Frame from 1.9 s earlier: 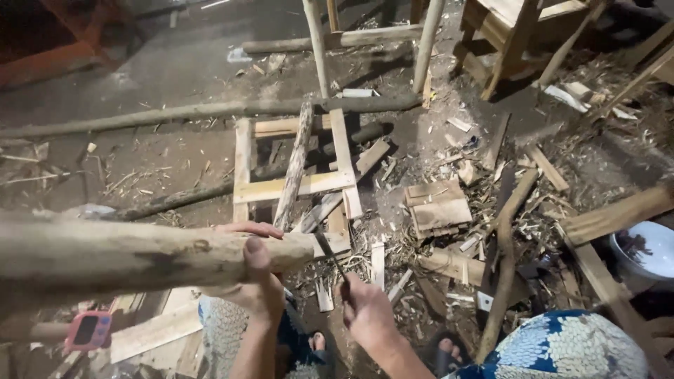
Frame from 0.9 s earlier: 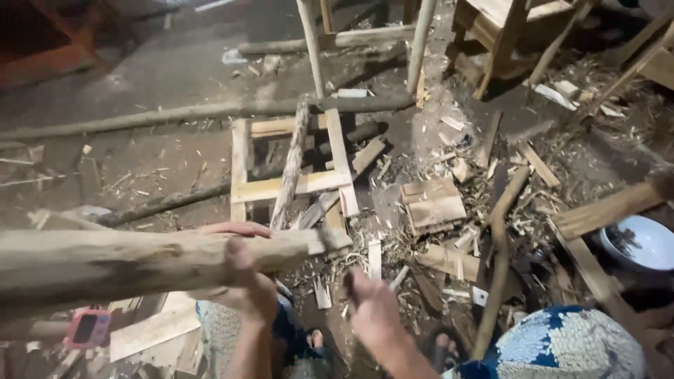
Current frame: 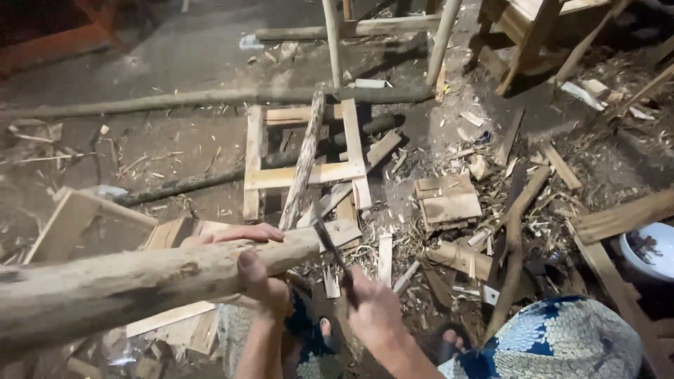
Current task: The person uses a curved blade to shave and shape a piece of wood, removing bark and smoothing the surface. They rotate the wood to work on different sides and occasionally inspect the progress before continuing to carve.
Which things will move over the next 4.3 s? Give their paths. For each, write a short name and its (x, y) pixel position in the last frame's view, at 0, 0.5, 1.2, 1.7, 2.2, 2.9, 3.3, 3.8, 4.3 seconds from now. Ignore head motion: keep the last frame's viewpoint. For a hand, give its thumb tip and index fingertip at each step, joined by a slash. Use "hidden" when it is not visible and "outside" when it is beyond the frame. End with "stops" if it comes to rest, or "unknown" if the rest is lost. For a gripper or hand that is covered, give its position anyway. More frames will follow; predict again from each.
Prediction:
peeled wooden pole with flattened end: (174, 276) (175, 274) (179, 276) (188, 277) (182, 284) (191, 279) (196, 275) (197, 292) (276, 217)
curved billhook blade: (335, 255) (346, 249) (362, 254) (354, 251) (351, 247) (335, 267) (340, 262) (383, 267) hidden
left hand: (244, 252)/(212, 239) (242, 253)/(180, 239) (230, 253)/(171, 247) (235, 260)/(234, 249) (244, 279)/(217, 248) (256, 252)/(211, 244) (270, 246)/(242, 250) (202, 289)/(159, 260) (257, 187)/(273, 190)
right hand: (353, 285)/(351, 278) (359, 288)/(358, 278) (366, 284)/(363, 282) (366, 281)/(363, 278) (358, 284)/(361, 277) (352, 296)/(347, 293) (355, 291)/(357, 285) (379, 287)/(375, 290) (423, 308)/(410, 292)

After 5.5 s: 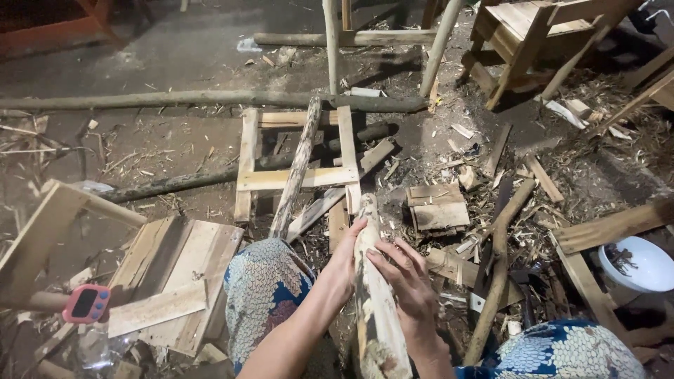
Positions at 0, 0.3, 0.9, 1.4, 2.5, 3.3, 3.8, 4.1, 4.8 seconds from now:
peeled wooden pole with flattened end: (374, 284) (381, 279) (329, 234) (333, 233) (327, 266) (319, 255) (318, 262) (323, 260) (323, 260)
curved billhook blade: hidden hidden (367, 286) (377, 246) (351, 260) (345, 253) (357, 245) stops
left hand: (371, 218)/(378, 236) (366, 219)/(367, 214) (313, 226)/(315, 205) (301, 224)/(305, 203) (287, 280)/(299, 273) (283, 268)/(296, 264) (285, 269)/(302, 268) (289, 266)/(306, 262) (292, 269)/(308, 262)
right hand: (370, 269)/(375, 259) (372, 275)/(386, 251) (370, 332)/(379, 284) (383, 292)/(384, 278) (356, 300)/(355, 271) (348, 294)/(341, 288) (356, 284)/(353, 286) (357, 289)/(349, 273) (350, 281)/(348, 287)

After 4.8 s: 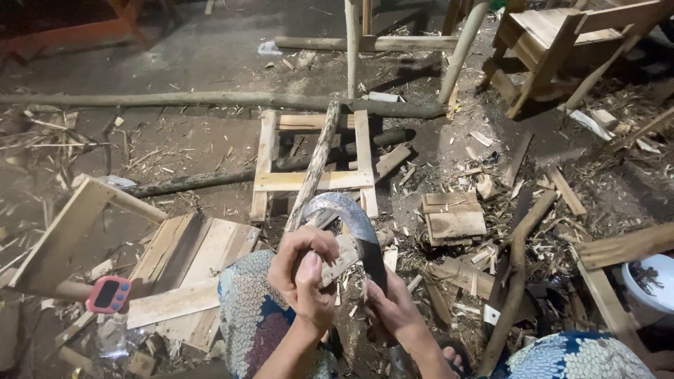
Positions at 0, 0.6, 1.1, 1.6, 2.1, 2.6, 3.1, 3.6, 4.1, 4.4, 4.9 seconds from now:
peeled wooden pole with flattened end: (343, 255) (355, 258) (372, 265) (374, 269) (381, 168) (391, 149) (395, 158) (387, 163) (392, 178) (392, 180) (378, 41)
curved billhook blade: (369, 244) (347, 278) (363, 279) (367, 257) (522, 232) (511, 241) (487, 240) (493, 246) (492, 247) (514, 247) (489, 233)
left hand: (313, 263)/(328, 257) (325, 268)/(318, 241) (332, 287)/(326, 265) (343, 280)/(338, 265) (398, 145)/(370, 129) (396, 128)/(395, 123) (398, 140)/(388, 119) (407, 186)/(399, 166) (406, 191)/(396, 161) (406, 200)/(396, 166) (397, 81)/(364, 35)
right hand: (365, 280)/(362, 286) (375, 305)/(355, 315) (367, 326)/(362, 304) (374, 323)/(376, 289) (502, 293)/(487, 297) (495, 287)/(484, 283) (476, 281)/(469, 276) (484, 290)/(474, 283) (490, 287)/(481, 283) (522, 286)/(484, 288) (494, 281)/(481, 266)

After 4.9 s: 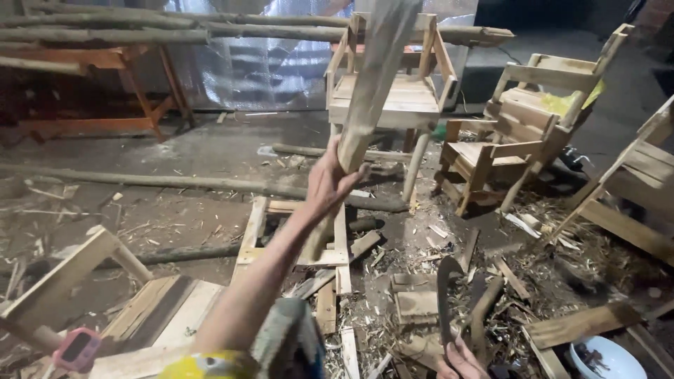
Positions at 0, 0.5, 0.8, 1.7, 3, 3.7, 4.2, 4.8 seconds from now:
peeled wooden pole with flattened end: (353, 147) (335, 302) (314, 329) (289, 342) (304, 353) (302, 359) (309, 360) (310, 363)
curved billhook blade: (443, 300) (454, 300) (343, 307) (362, 306) (342, 323) (384, 302) (345, 322) (367, 320)
left hand: (364, 170)/(344, 144) (333, 338)/(337, 293) (308, 366)/(315, 338) outside/(293, 342) outside/(306, 339) outside/(304, 347) outside/(311, 343) outside/(313, 348)
right hand: (451, 345)/(439, 332) (455, 351)/(450, 369) (367, 353)/(353, 355) (379, 358)/(367, 371) (364, 375)/outside (390, 354)/(384, 368) (369, 376)/outside (383, 374)/(371, 376)

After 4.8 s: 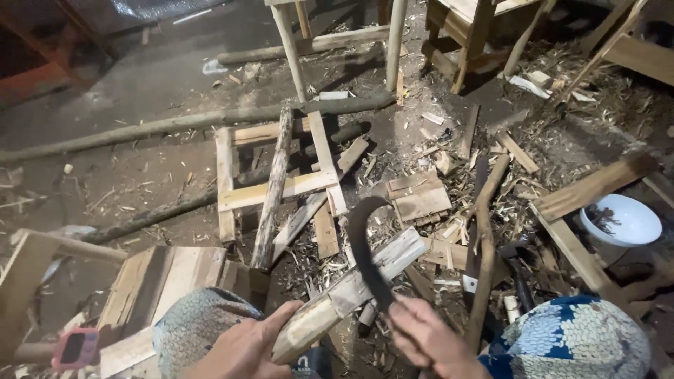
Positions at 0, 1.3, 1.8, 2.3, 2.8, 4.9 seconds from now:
peeled wooden pole with flattened end: (305, 324) (313, 317) (308, 322) (339, 352) (296, 333) (275, 345)
curved billhook blade: (363, 255) (344, 264) (341, 264) (446, 221) (329, 273) (429, 232)
left hand: (292, 366)/(308, 305) (294, 358)/(306, 297) (298, 361)/(307, 306) (288, 372)/(298, 314) (293, 377)/(298, 316) outside/(265, 316)
right hand: (389, 309)/(378, 309) (374, 316)/(373, 335) (372, 317)/(366, 330) (448, 268)/(444, 278) (368, 326)/(358, 327) (431, 279)/(430, 288)

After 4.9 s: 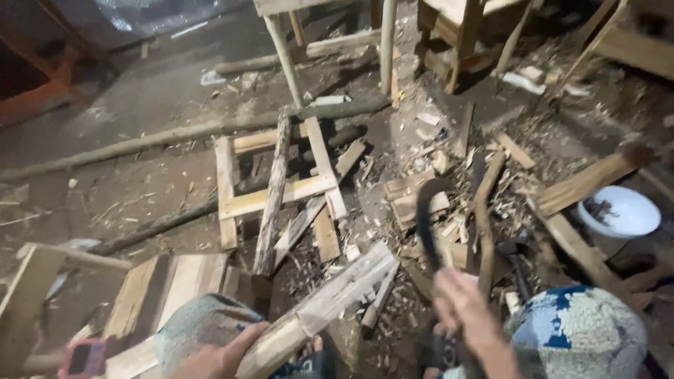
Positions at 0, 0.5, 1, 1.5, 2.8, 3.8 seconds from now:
peeled wooden pole with flattened end: (279, 342) (275, 343) (283, 328) (303, 314) (304, 307) (305, 307)
curved billhook blade: (425, 226) (366, 248) (404, 233) (369, 243) (363, 254) (397, 242)
left hand: outside/(269, 315) (249, 372)/(264, 317) (302, 339)/(313, 292) (316, 331)/(316, 300) (312, 325)/(321, 289) (330, 318)/(319, 292)
right hand: (429, 273)/(429, 282) (396, 295)/(391, 303) (424, 283)/(410, 254) (389, 296)/(382, 308) (402, 302)/(405, 295) (411, 290)/(410, 284)

